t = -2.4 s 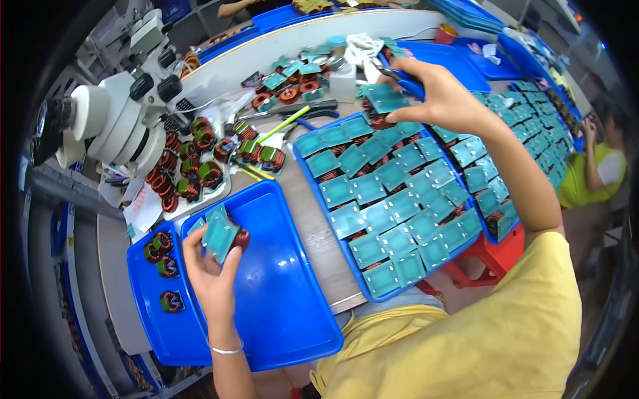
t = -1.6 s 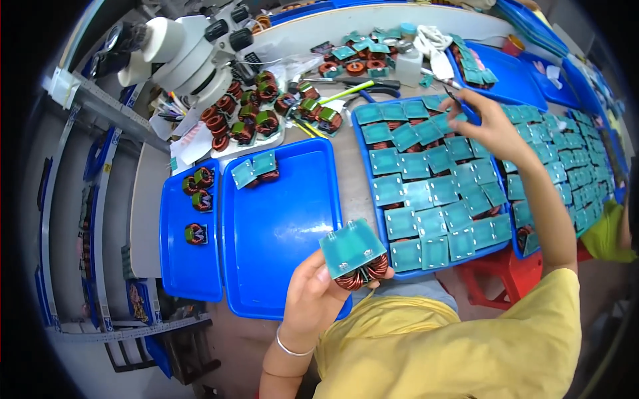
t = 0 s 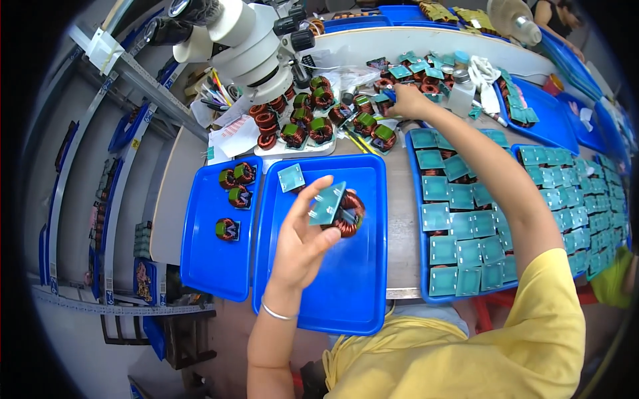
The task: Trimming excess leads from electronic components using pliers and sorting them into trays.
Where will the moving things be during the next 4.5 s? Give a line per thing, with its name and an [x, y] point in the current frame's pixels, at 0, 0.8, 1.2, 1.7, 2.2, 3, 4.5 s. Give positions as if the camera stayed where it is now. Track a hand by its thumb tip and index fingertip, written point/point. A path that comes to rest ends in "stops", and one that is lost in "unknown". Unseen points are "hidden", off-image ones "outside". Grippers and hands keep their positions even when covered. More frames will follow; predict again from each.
blue-handled cutting pliers: [389, 95] [465, 307] [472, 345] [490, 353] [494, 368] [497, 366] [502, 349]
copper coil with teal board: [336, 208] [414, 327] [446, 350] [491, 353] [500, 363] [497, 367] [503, 368]
left hand: [345, 229]/[326, 182] [422, 347]/[404, 280] [448, 356]/[437, 306] [475, 365]/[484, 316] [480, 381]/[491, 328] [473, 383]/[493, 337] [477, 387]/[495, 341]
right hand: [387, 115]/[396, 99] [451, 328]/[465, 284] [469, 358]/[490, 328] [477, 367]/[507, 344] [484, 377]/[513, 356] [482, 379]/[513, 354] [487, 363]/[513, 342]

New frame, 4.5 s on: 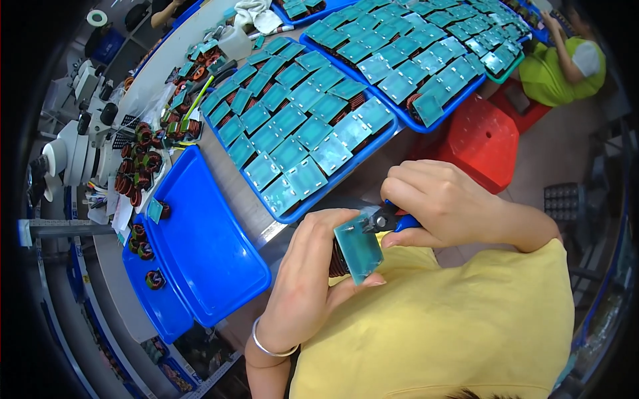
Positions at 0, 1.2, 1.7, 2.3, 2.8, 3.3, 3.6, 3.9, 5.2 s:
blue-handled cutting pliers: [389, 219] [388, 221] [403, 195] [392, 173] [235, 171] [178, 183] hidden hidden [194, 163]
copper coil with teal board: [356, 248] [362, 253] [378, 232] [205, 243] [200, 247] [182, 193] [183, 177] [174, 164] [177, 166]
copper coil with teal board: [157, 210] [157, 210] [157, 210] [157, 210] [157, 210] [157, 210] [164, 212] [147, 209] [207, 245]
left hand: [389, 283]/[352, 217] [390, 281]/[357, 217] [403, 262]/[371, 198] [176, 260]/[211, 206] [174, 250]/[215, 204] [167, 211]/[141, 210] [173, 211]/[154, 209] [156, 216]/[131, 205] [184, 268]/[208, 219]
right hand: [384, 247]/[401, 202] [383, 249]/[400, 201] [388, 228]/[405, 185] [377, 192]/[354, 165] [244, 231]/[213, 189] [199, 205]/[183, 177] [195, 177]/[182, 161] [185, 170]/[176, 149] [203, 248]/[187, 196]

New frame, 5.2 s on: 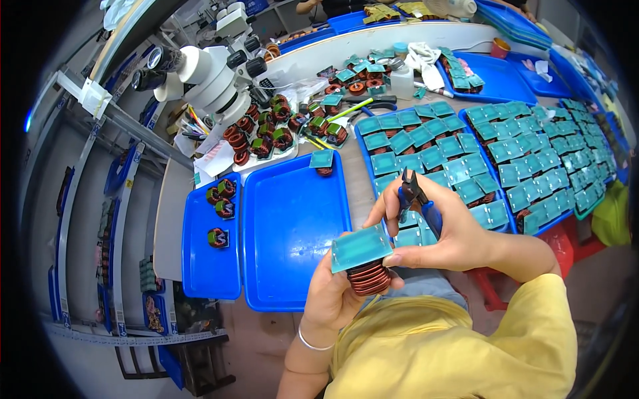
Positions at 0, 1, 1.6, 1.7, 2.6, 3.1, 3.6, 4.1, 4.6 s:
blue-handled cutting pliers: [419, 199] [437, 213] [437, 248] [434, 256] [458, 250] [445, 241] [439, 235] [426, 351] [432, 344]
copper coil with teal board: [362, 257] [374, 259] [380, 258] [382, 259] [382, 260] [382, 253] [349, 232] [279, 203] [298, 135]
left hand: [336, 268]/[366, 235] [360, 281]/[381, 236] [371, 272]/[381, 236] [376, 278]/[380, 234] [383, 253]/[385, 237] [387, 251]/[379, 237] [356, 238]/[347, 215] [284, 202]/[270, 193] [298, 147]/[288, 127]
right hand: [386, 265]/[393, 218] [413, 250]/[411, 204] [434, 275]/[439, 228] [432, 282]/[438, 234] [449, 274]/[456, 240] [436, 260]/[440, 236] [427, 257]/[430, 230] [433, 359]/[411, 357] [438, 352]/[418, 350]

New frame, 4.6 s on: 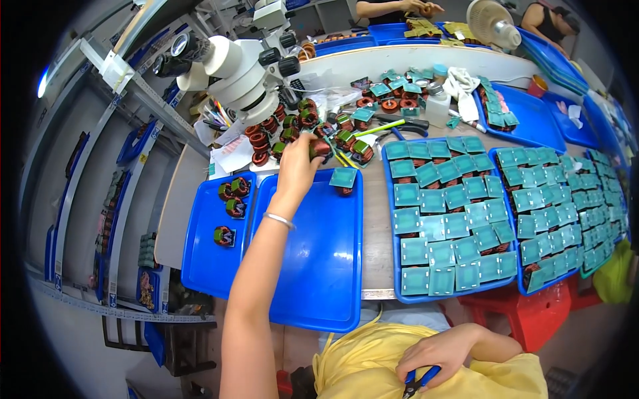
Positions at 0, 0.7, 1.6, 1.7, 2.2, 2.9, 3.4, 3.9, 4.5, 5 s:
blue-handled cutting pliers: [417, 381] [461, 315] [451, 335] [443, 331] [489, 355] [497, 319] [500, 319] [493, 314] hidden [549, 61]
copper coil with teal board: [321, 147] [303, 156] hidden hidden hidden hidden hidden hidden hidden hidden
left hand: [319, 159]/[312, 137] [314, 175]/[312, 153] [400, 360]/[411, 349] [394, 355]/[404, 346] [400, 341]/[410, 331] [366, 281]/[368, 266] [386, 269]/[380, 242] [391, 271]/[387, 240] [392, 275]/[382, 249] [376, 297]/[371, 280]
right hand: [421, 390]/[403, 384] [450, 345]/[444, 335] [445, 347]/[437, 339] [440, 345]/[435, 338] [477, 354]/[478, 349] [484, 319]/[481, 319] [491, 314]/[488, 309] [484, 314]/[480, 310] unknown

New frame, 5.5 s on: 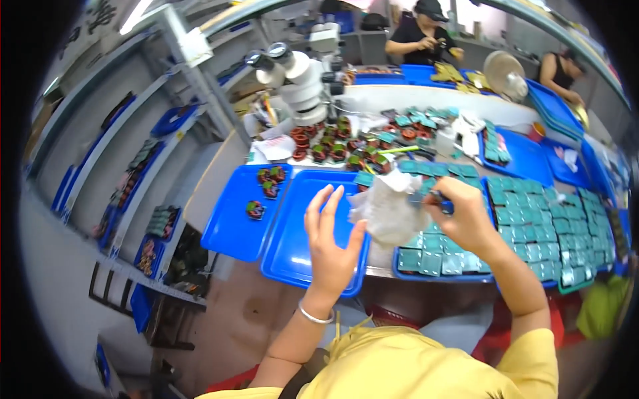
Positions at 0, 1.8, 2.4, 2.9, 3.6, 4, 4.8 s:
blue-handled cutting pliers: [439, 202] [437, 213] [538, 32] [500, 132] [403, 262] [429, 240] [463, 192]
copper coil with teal board: [409, 260] [409, 260] [409, 260] [409, 260] [415, 256] [419, 253] [374, 266]
clipped bundle of paper slips: [391, 207] [382, 219] [495, 20] hidden hidden hidden hidden
white paper slip: hidden [342, 216] [331, 225] [349, 254] [352, 270] [391, 274] [365, 281]
left hand: [362, 222]/[345, 193] [369, 230]/[362, 206] [347, 231]/[345, 220] [363, 246]/[370, 231] [353, 269]/[352, 262] [378, 271]/[386, 265] [415, 317]/[422, 310]
right hand: [435, 204]/[438, 200] [416, 227]/[417, 221] [519, 29]/[531, 25] [508, 44]/[510, 43] [407, 275]/[409, 253] [419, 259]/[423, 232] [465, 200]/[464, 193]

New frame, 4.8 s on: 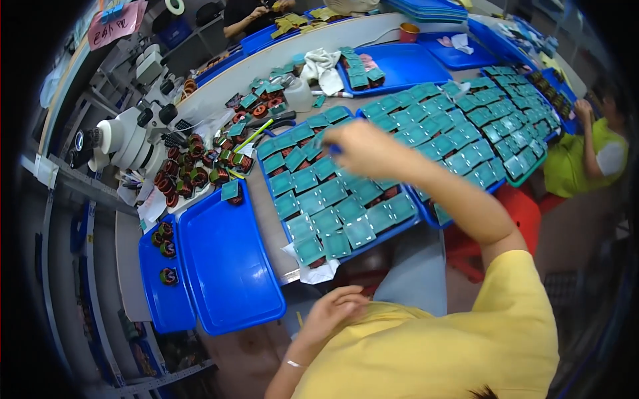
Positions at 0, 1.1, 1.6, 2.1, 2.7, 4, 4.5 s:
blue-handled cutting pliers: [329, 149] [306, 137] [278, 110] [148, 231] [113, 314] [140, 233] [147, 230]
blue tray of teal components: [332, 187] [324, 196] [282, 199] [159, 337] [132, 368] [142, 261] [147, 256]
left hand: [355, 305]/[360, 290] [335, 269]/[335, 267] [275, 287]/[279, 283] [180, 396]/[183, 394] outside [145, 295]/[149, 297] [146, 287]/[147, 287]
right hand: [336, 157]/[331, 149] [314, 137]/[305, 138] [284, 112]/[278, 111] [149, 237]/[151, 230] [113, 317]/[116, 311] [141, 233]/[143, 231] [147, 232]/[150, 229]

